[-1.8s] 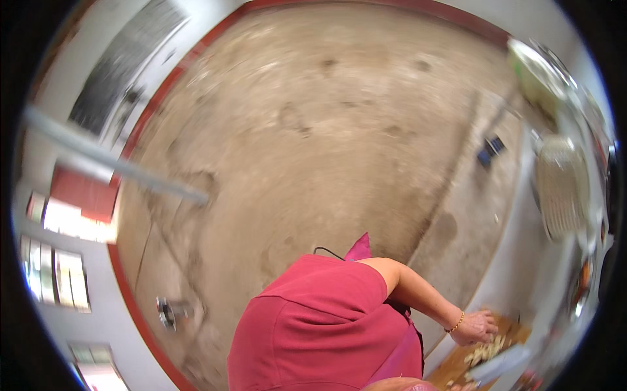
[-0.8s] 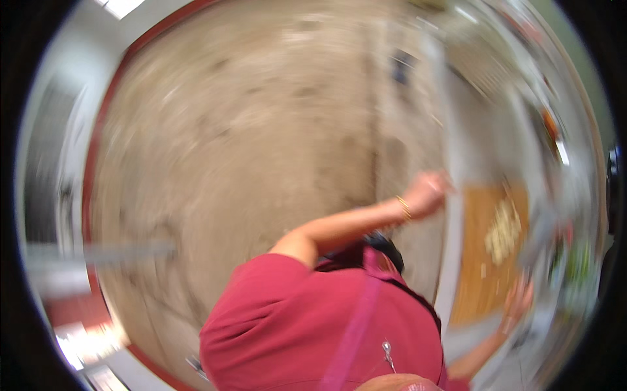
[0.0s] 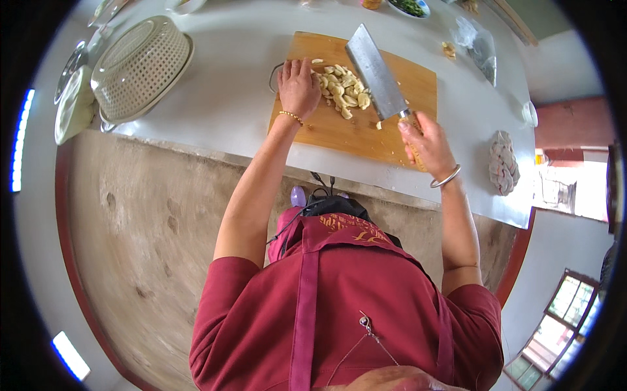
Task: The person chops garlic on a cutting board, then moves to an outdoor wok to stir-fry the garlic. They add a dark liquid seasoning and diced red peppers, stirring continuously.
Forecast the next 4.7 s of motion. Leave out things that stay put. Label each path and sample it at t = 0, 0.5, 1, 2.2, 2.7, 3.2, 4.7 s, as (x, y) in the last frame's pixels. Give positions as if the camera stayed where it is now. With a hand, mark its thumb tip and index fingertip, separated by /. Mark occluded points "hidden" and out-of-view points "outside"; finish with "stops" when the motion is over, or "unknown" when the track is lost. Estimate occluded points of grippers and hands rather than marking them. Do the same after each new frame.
steel cleaver with wooden handle: (380, 78) (366, 81) (351, 78) (339, 90) (336, 92) (333, 93) (366, 79)
left hand: (311, 75)/(306, 60) (333, 91)/(335, 73) (325, 95)/(327, 78) (315, 102)/(319, 90) (315, 103)/(320, 92) (312, 101)/(317, 91) (311, 71)/(319, 73)
right hand: (401, 123)/(406, 132) (376, 125)/(393, 136) (368, 115)/(385, 125) (362, 125)/(377, 136) (360, 128)/(376, 139) (355, 128)/(370, 137) (378, 112)/(391, 125)

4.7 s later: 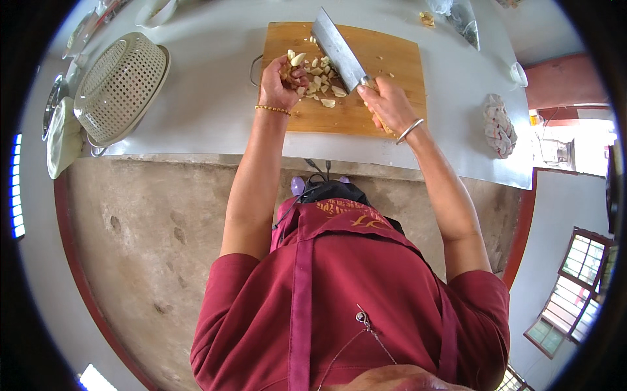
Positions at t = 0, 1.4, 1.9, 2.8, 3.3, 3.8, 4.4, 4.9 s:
steel cleaver with wooden handle: (342, 56) (317, 62) (312, 55) (425, 59) (389, 59) (390, 60) (376, 52) (376, 52)
chopped garlic pieces: (312, 76) (313, 82) (320, 79) (332, 83) (342, 75) (298, 68) (274, 87) (279, 92)
left hand: (287, 59)/(295, 59) (303, 71)/(301, 64) (310, 107)/(304, 98) (334, 80)/(331, 52) (333, 79)/(332, 71) (297, 44)/(300, 48) (271, 63)/(279, 66) (275, 67)/(283, 72)
right hand: (361, 88)/(376, 99) (352, 93)/(371, 104) (349, 93)/(369, 101) (388, 102)/(394, 105) (390, 102)/(397, 97) (393, 103)/(401, 93) (297, 50)/(298, 43) (323, 82)/(328, 76)

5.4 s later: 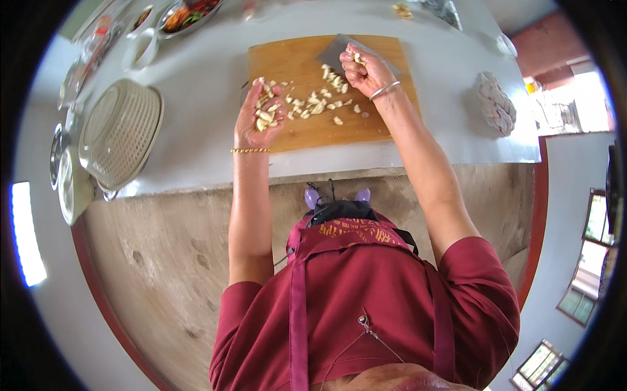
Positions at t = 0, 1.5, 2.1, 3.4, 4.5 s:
chopped garlic pieces: (265, 107) (569, 168) (566, 114) (570, 86) (577, 112)
small handful of garlic pieces: (358, 59) (550, 237) (580, 155) (574, 113) (598, 132)
left hand: (257, 82)/(263, 87) (572, 162)/(573, 167) (566, 108)/(567, 112) (570, 84)/(571, 86) (576, 109)/(577, 111)
right hand: (350, 47)/(355, 55) (553, 236)/(553, 237) (581, 153)/(580, 154) (574, 112)/(574, 112) (599, 131)/(599, 131)

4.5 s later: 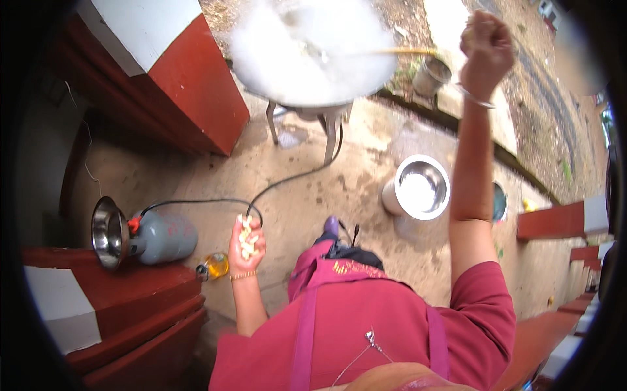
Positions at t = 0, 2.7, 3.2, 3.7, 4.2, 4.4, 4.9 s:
chopped garlic pieces: (248, 239) (327, 59) (327, 59) hidden hidden hidden hidden
long metal spatula with wooden handle: (397, 51) (397, 51) (377, 57) (372, 45) (365, 64) (380, 56) (404, 44)
left hand: (237, 220)/(245, 223) (313, 62)/(308, 52) (255, 226)/(238, 224) (286, 284)/(272, 287) (285, 307)/(273, 311) (285, 306)/(275, 311) (309, 312)/(306, 319)
right hand: (473, 17)/(467, 15) (383, 52)/(378, 52) (420, 63)/(425, 63) (408, 40)/(406, 40) (406, 63)/(401, 60) (417, 43)/(414, 41) (428, 7)/(416, 3)

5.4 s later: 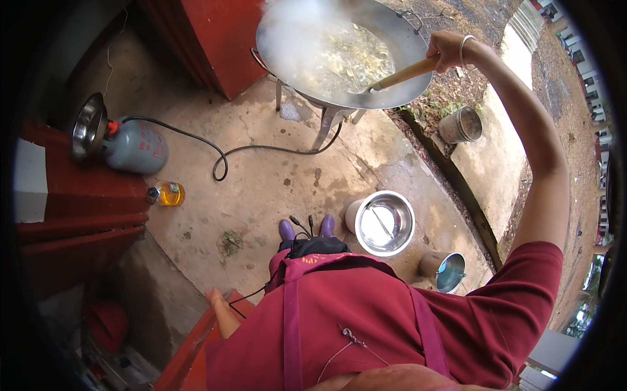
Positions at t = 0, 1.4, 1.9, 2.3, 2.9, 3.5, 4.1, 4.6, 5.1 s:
long metal spatula with wooden handle: (398, 77) (384, 89) (378, 91) (377, 68) (415, 39) (357, 38) (363, 38) (396, 58) (369, 77)
left hand: (214, 287)/(211, 289) (218, 292)/(215, 292) (211, 308)/(205, 311) (211, 304)/(206, 308) (221, 306)/(222, 311) (215, 311)/(208, 313) (214, 312)/(210, 313) (217, 305)/(211, 307) (204, 279)/(197, 280)
right hand: (444, 71)/(433, 63) (419, 100)/(418, 102) (400, 106)/(399, 103) (409, 77)/(405, 76) (461, 14)/(458, 11) (390, 43)/(384, 43) (392, 47)/(389, 48) (427, 77)/(423, 75) (417, 97)/(411, 88)

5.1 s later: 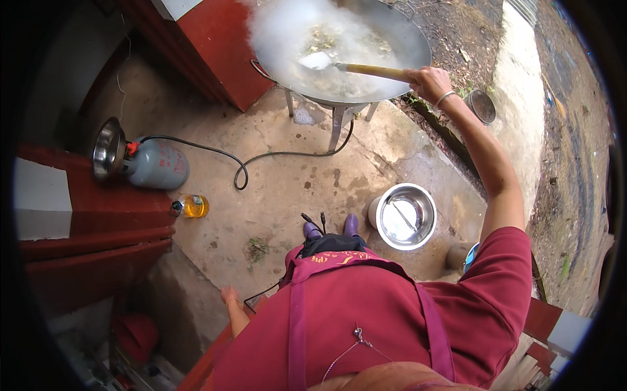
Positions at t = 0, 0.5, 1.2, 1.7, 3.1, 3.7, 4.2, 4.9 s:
long metal spatula with wooden handle: (364, 69) (379, 84) (388, 76) (373, 87) (377, 95) stops
left hand: (230, 284)/(223, 285) (237, 292)/(235, 293) (235, 291)/(232, 292) (236, 286)/(232, 287) (283, 76)/(274, 68) (240, 237)/(237, 239) (268, 212)/(267, 211) (262, 224)/(262, 224)
right hand: (414, 82)/(406, 74) (430, 101)/(422, 90) (419, 109)/(417, 111) (395, 118)/(389, 121) (400, 309)/(397, 312) (378, 309)/(375, 311) (373, 301)/(371, 302) (383, 293)/(381, 295)

